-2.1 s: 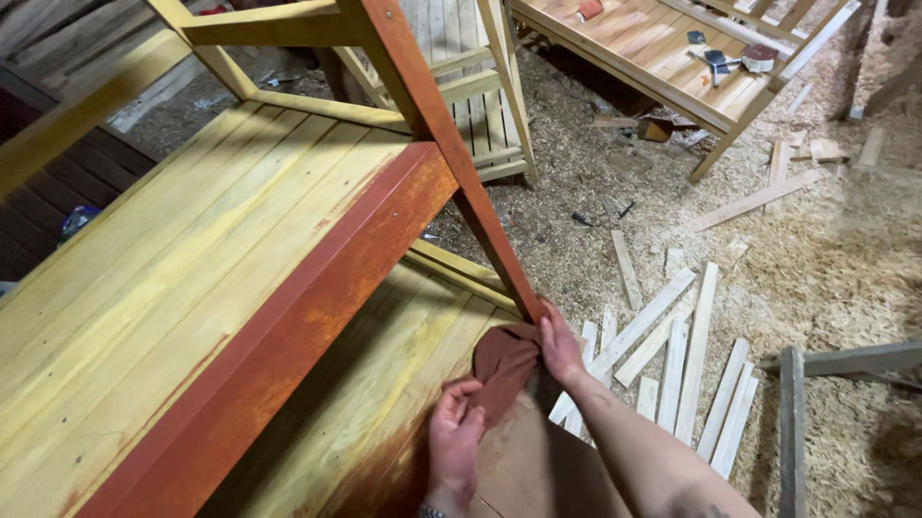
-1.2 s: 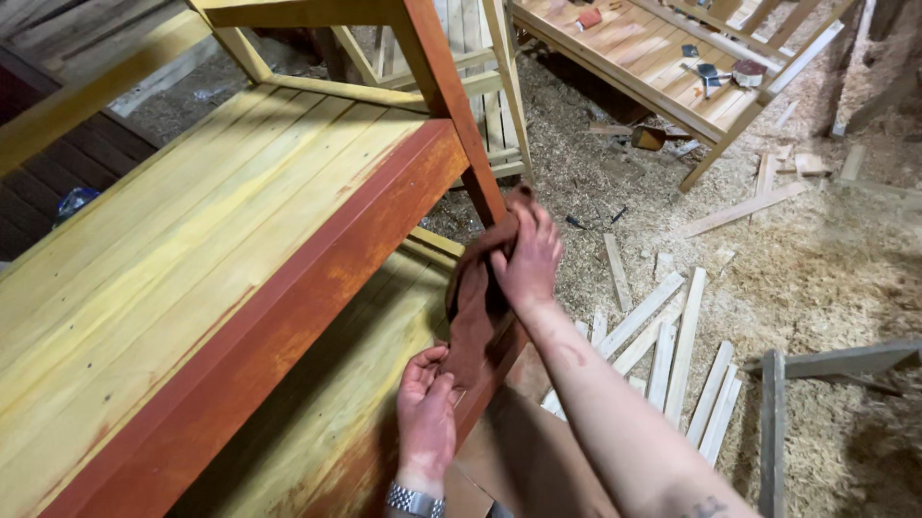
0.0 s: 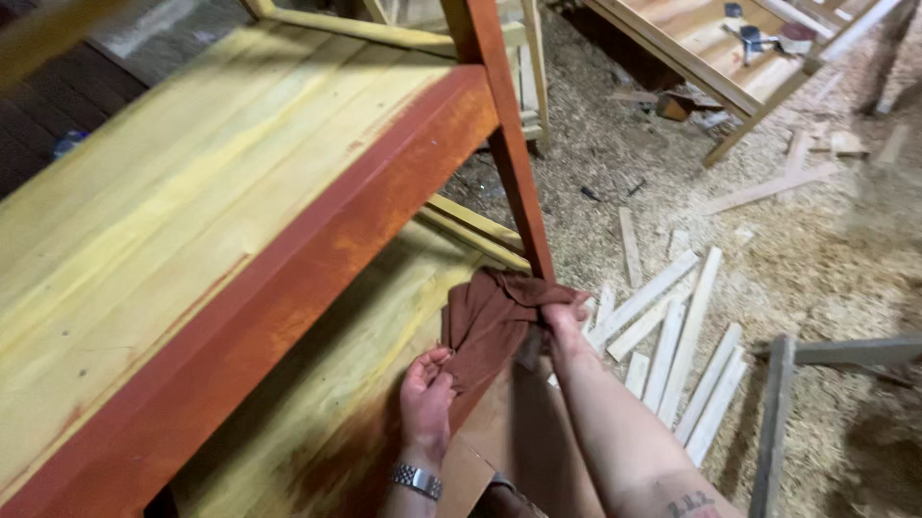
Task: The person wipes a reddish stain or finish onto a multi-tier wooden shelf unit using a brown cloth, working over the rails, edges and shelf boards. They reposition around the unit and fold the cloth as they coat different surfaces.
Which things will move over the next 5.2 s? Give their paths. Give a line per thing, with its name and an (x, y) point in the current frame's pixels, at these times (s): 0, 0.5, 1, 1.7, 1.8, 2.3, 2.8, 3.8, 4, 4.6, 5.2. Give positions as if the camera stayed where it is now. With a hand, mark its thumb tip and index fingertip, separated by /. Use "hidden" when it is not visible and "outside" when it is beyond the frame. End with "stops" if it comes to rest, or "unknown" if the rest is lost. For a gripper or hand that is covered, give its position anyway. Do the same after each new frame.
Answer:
brown cloth: (490, 324) (492, 323) (477, 345) (430, 377) (402, 413) (482, 291) (402, 426) (450, 344) (480, 291) (387, 409) (422, 358)
left hand: (449, 377)/(446, 355) (443, 384)/(439, 362) (417, 407)/(409, 383) (408, 508)/(345, 431) (404, 514)/(330, 444) (395, 513)/(342, 456) outside/(346, 459) outside/(338, 449) outside/(336, 443) outside/(331, 439) outside/(338, 443)
right hand: (551, 287)/(567, 283) (566, 305)/(560, 306) (523, 324)/(534, 309) (404, 433)/(423, 363) (377, 474)/(389, 411) (491, 305)/(490, 276) (416, 445)/(398, 418) (469, 352)/(455, 332) (498, 305)/(487, 269) (396, 423)/(397, 389) (419, 386)/(416, 356)

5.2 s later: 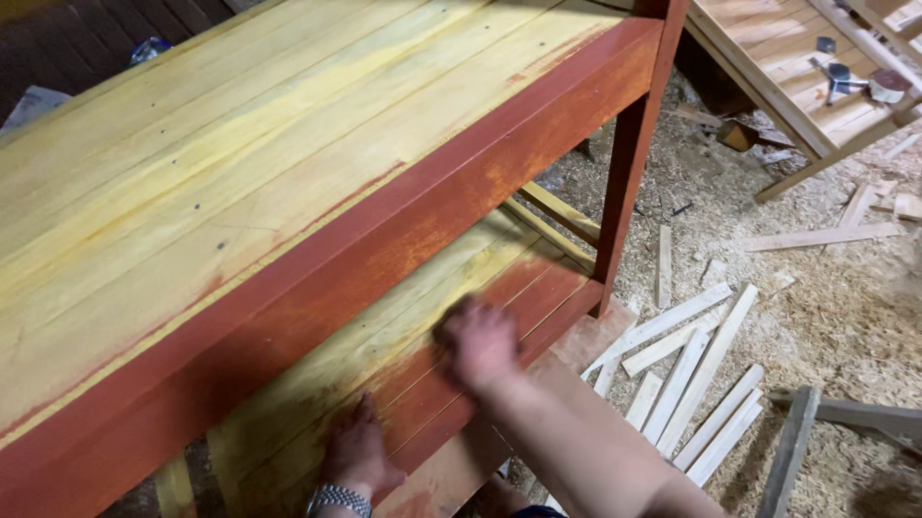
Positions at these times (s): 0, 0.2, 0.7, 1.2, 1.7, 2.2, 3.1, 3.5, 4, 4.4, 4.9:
brown cloth: (461, 328) (411, 377) (523, 276) (509, 285) (414, 360) (539, 259) (523, 341) (522, 342) (485, 391) (564, 317) (458, 421)
right hand: (453, 355)/(455, 325) (418, 406)/(407, 380) (513, 275)/(516, 258) (500, 294)/(500, 275) (422, 371)/(420, 349) (527, 266)/(531, 250) (523, 349)/(524, 320) (524, 349)/(529, 318) (477, 392)/(507, 369) (561, 306)/(590, 303) (455, 412)/(496, 396)

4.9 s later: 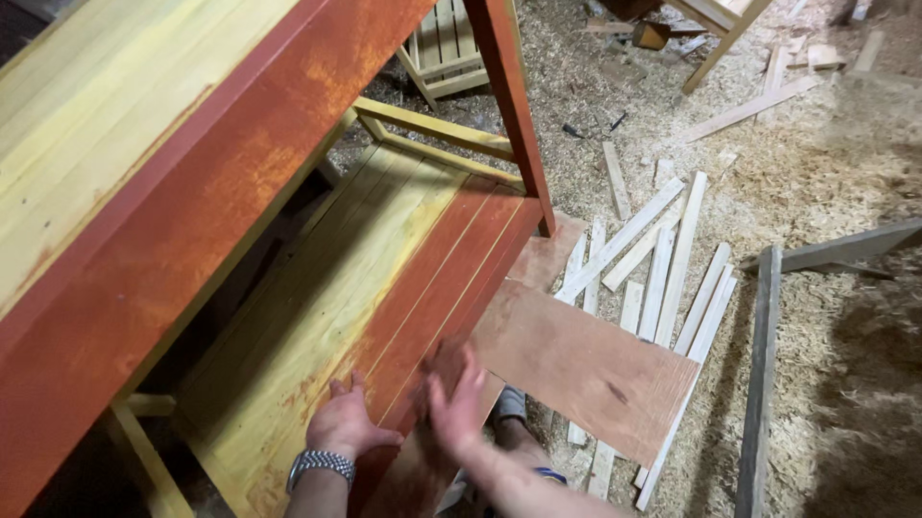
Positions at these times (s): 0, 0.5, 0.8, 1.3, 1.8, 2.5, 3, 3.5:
brown cloth: (447, 374) (517, 260) (420, 421) (455, 313) (362, 496) (324, 495) (399, 351) (324, 487)
left hand: (400, 446)/(349, 365) (364, 420)/(334, 383) (339, 431)/(327, 410) (317, 459)/(317, 438) outside outside outside outside
right hand: (441, 367)/(477, 340) (512, 251)/(537, 241) (420, 403)/(454, 384) (452, 323)/(450, 291) outside/(325, 496) (333, 495)/(324, 481) (396, 362)/(385, 344) (332, 499)/(302, 481)

